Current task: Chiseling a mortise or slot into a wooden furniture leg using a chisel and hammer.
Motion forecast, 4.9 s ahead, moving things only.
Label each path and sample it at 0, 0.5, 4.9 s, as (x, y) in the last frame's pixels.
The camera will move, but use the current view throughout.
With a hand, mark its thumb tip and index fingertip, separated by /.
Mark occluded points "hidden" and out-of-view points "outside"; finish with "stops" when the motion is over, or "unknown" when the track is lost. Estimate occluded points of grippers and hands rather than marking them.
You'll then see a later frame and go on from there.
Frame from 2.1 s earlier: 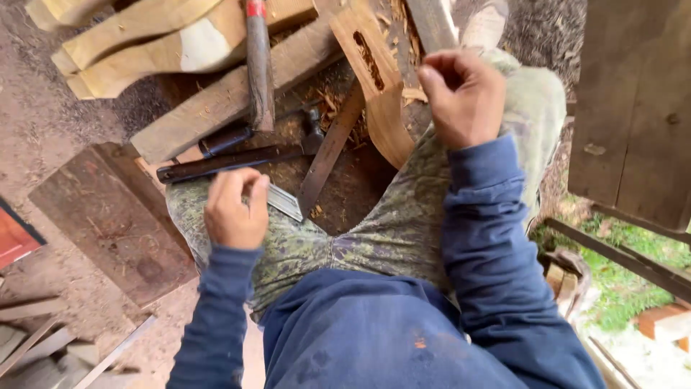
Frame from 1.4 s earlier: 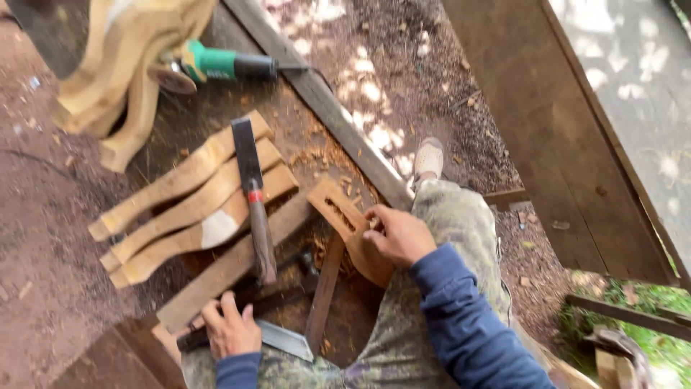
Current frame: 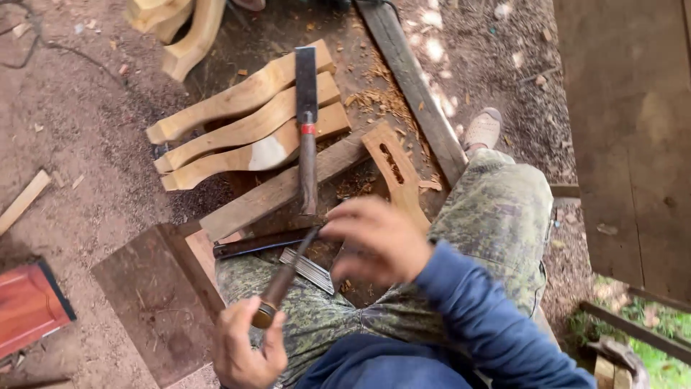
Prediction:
narrow chisel with dark round handle: (284, 277) (485, 202) (445, 189)
claw hammer with dark handle: (270, 242) (270, 242) (353, 296)
left hand: (282, 311)/(251, 299) (302, 248)/(294, 232) (335, 326)/(319, 294)
right hand: (338, 269)/(329, 228) (511, 208)/(482, 200) (408, 191)/(427, 187)

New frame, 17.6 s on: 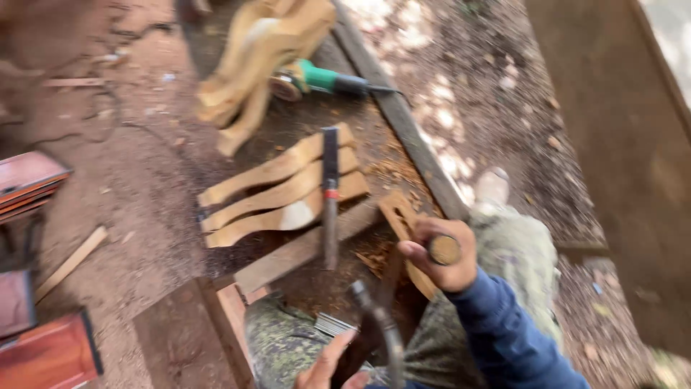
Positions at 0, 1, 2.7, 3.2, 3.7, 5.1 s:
narrow chisel with dark round handle: (437, 246) (423, 264) (429, 214) (426, 215) (411, 215) (420, 249)
claw hammer with dark handle: (363, 339) (417, 306) hidden hidden (346, 299) (404, 284)
left hand: (365, 365)/(350, 327) (409, 344)/(415, 304) unknown
right hand: (403, 245)/(422, 248) (406, 258)/(414, 250) (403, 230)/(411, 226) (400, 229)/(411, 225) (378, 224)/(396, 225) (391, 235)/(406, 238)

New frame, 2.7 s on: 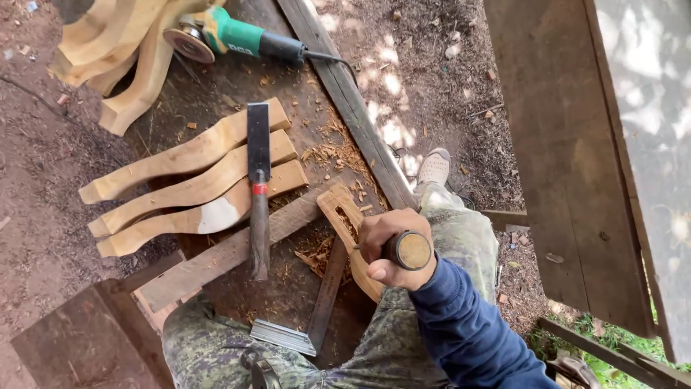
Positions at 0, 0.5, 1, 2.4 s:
narrow chisel with dark round handle: (402, 246) (396, 243) (378, 239) (388, 278)
claw hammer with dark handle: hidden hidden (304, 353) (382, 366)
right hand: (372, 273)/(379, 257) (367, 266)/(378, 253) (338, 252)/(359, 250) (354, 261)/(371, 264)

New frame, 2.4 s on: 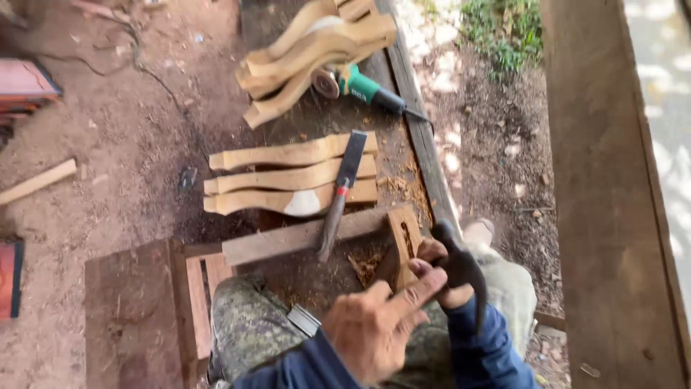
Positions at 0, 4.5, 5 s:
narrow chisel with dark round handle: (436, 263) (459, 227) (452, 226)
right hand: (412, 244)/(425, 249) (437, 234)/(441, 232) (427, 233)/(436, 231)

